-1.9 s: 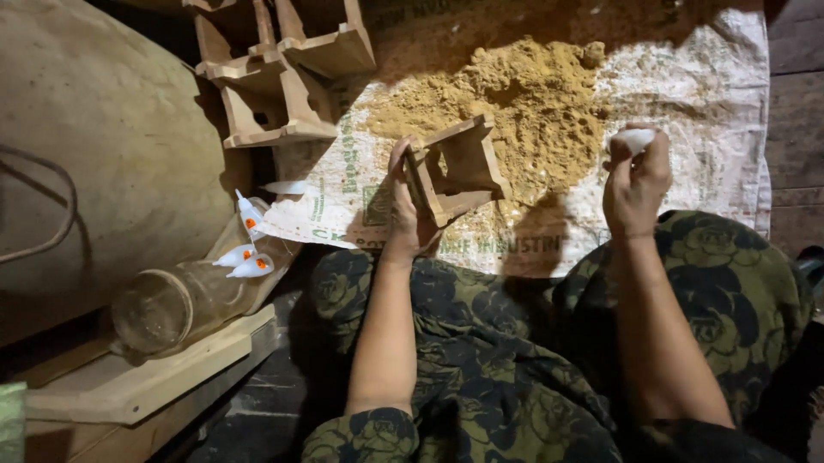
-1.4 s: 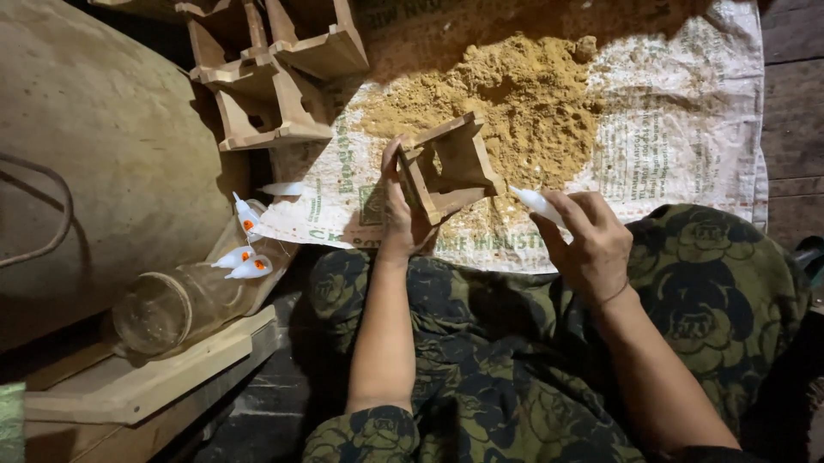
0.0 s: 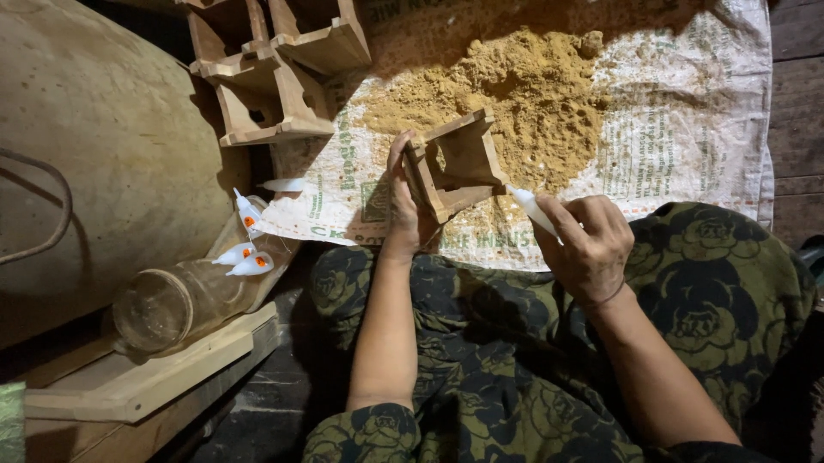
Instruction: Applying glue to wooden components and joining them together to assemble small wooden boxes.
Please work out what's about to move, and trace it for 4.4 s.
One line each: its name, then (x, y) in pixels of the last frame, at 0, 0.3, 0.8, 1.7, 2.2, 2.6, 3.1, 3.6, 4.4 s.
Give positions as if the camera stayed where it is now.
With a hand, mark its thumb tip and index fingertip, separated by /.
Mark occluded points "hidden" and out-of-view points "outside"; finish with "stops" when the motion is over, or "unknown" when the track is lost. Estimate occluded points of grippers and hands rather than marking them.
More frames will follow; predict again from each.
small white glue bottle: (533, 208) (531, 211) (529, 212) (530, 214) (532, 210) (535, 215) (494, 216) (507, 210) (717, 150)
left hand: (454, 196)/(408, 142) (456, 200)/(409, 144) (456, 201)/(410, 144) (456, 195)/(409, 144) (455, 196)/(408, 142) (454, 194)/(405, 143) (468, 194)/(406, 135) (458, 197)/(400, 140) (404, 166)/(408, 134)
right hand: (536, 212)/(540, 204) (535, 208)/(539, 206) (536, 215)/(536, 211) (537, 214)/(536, 212) (539, 214)/(540, 209) (528, 220)/(542, 211) (503, 231)/(504, 208) (493, 218)/(503, 201) (711, 150)/(711, 131)

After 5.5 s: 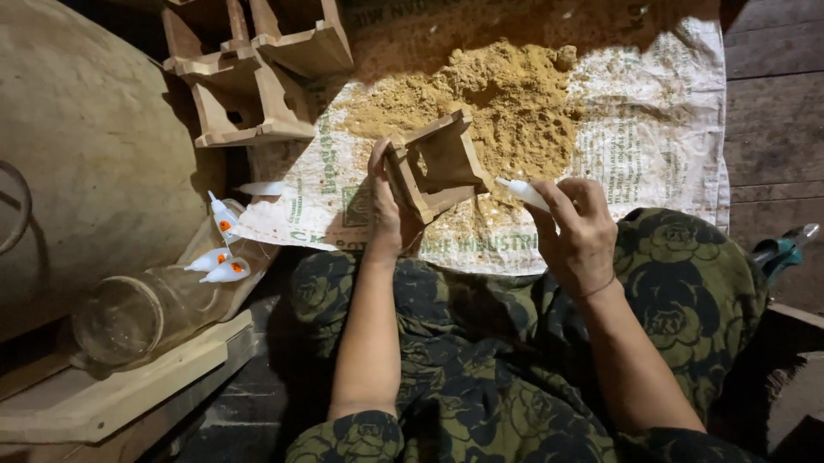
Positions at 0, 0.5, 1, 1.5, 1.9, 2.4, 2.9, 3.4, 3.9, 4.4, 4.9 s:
small white glue bottle: (528, 194) (520, 197) (519, 200) (519, 199) (543, 174) (514, 138) (506, 139) (533, 144) (474, 225) (454, 230) (459, 227)
right hand: (531, 198)/(534, 183) (521, 201)/(525, 186) (524, 199)/(522, 194) (531, 200)/(522, 196) (537, 174)/(549, 159) (508, 140)/(518, 125) (500, 141)/(511, 127) (525, 148)/(537, 134) (473, 226)/(477, 211) (453, 231)/(453, 218) (462, 229)/(463, 215)

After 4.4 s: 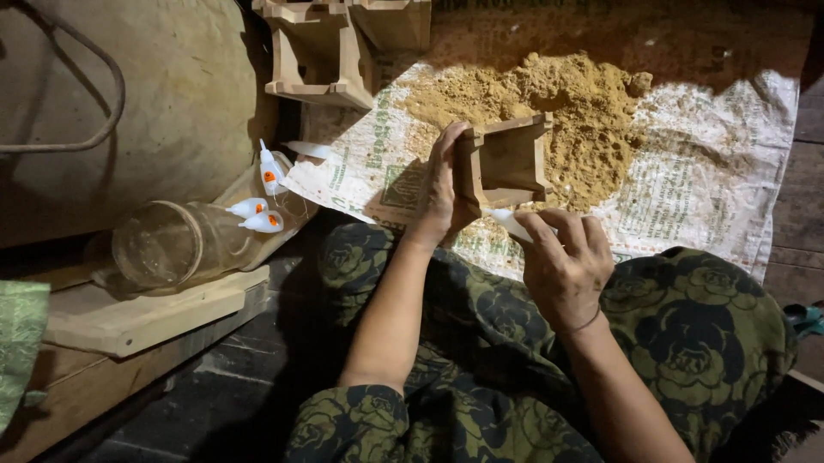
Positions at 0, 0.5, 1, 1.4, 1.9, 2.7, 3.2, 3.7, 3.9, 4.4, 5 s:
small open wooden box: (505, 163) (504, 163) (483, 148) (458, 154) (458, 153) (453, 154) (534, 205) (545, 234) stops
small white glue bottle: (515, 225) (519, 224) (563, 213) (603, 209) (613, 206) (632, 200) (674, 196) (585, 204) (581, 202) stops
left hand: (494, 194)/(461, 130) (494, 195)/(461, 130) (501, 194)/(442, 116) (430, 200)/(404, 137) (434, 131)/(419, 112) (413, 209)/(393, 138) (524, 254)/(499, 155) (541, 276)/(517, 190) (538, 277)/(518, 191) (537, 275)/(517, 190) (530, 274)/(520, 191)
right hand: (513, 226)/(518, 213) (521, 226)/(526, 212) (559, 219)/(576, 207) (592, 214)/(616, 202) (601, 212)/(624, 198) (621, 205)/(645, 196) (655, 205)/(687, 189) (590, 210)/(603, 196) (585, 209)/(595, 197) stops

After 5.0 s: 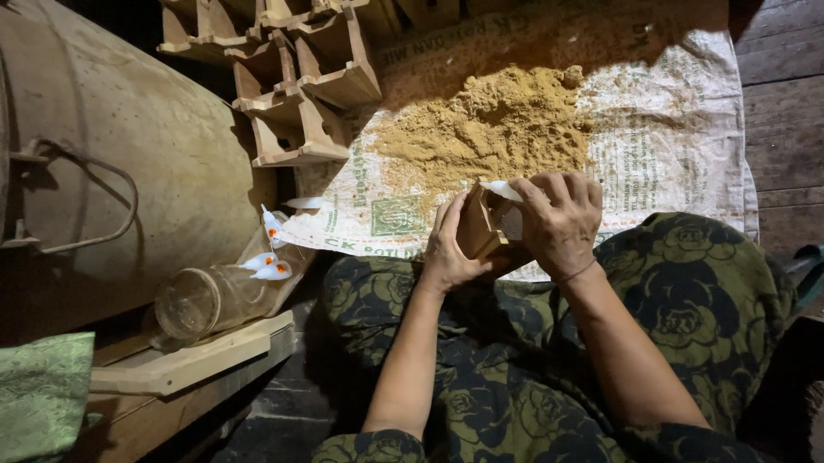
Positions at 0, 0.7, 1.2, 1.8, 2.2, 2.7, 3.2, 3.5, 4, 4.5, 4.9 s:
small open wooden box: (496, 226) (496, 226) (498, 223) (451, 213) (439, 212) (436, 200) (469, 205) (486, 195) (527, 148) (504, 119) (580, 93)
small white glue bottle: (506, 190) (513, 189) (560, 170) (591, 177) (588, 182) (581, 183) stops
left hand: (495, 263)/(467, 192) (502, 263)/(463, 192) (499, 259)/(456, 193) (428, 214)/(429, 189) (389, 209)/(419, 193) (444, 213)/(389, 180) (499, 234)/(460, 178) (477, 237)/(445, 176) (411, 168)/(411, 157) (413, 166)/(408, 159) (403, 163)/(401, 158)
right hand: (510, 193)/(514, 182) (517, 191)/(524, 184) (555, 181)/(572, 166) (585, 187)/(600, 178) (587, 190)/(599, 175) (600, 181)/(626, 157) (492, 211)/(494, 190) (505, 208)/(511, 206) (548, 174)/(552, 172) (521, 141)/(523, 144) (588, 112)/(594, 117)

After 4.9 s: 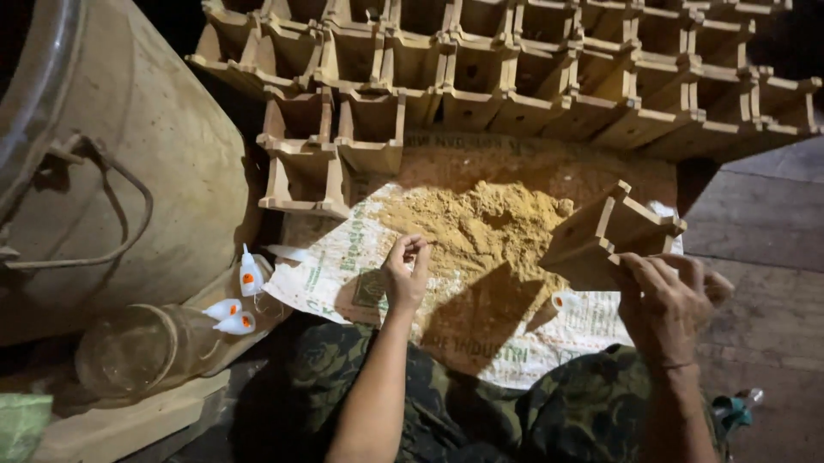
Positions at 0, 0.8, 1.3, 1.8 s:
small open wooden box: (612, 239) (692, 210) (610, 166) (495, 136)
right hand: (617, 257)/(620, 262) (694, 228)/(696, 235) (600, 184)/(605, 195) (500, 158)/(499, 158)

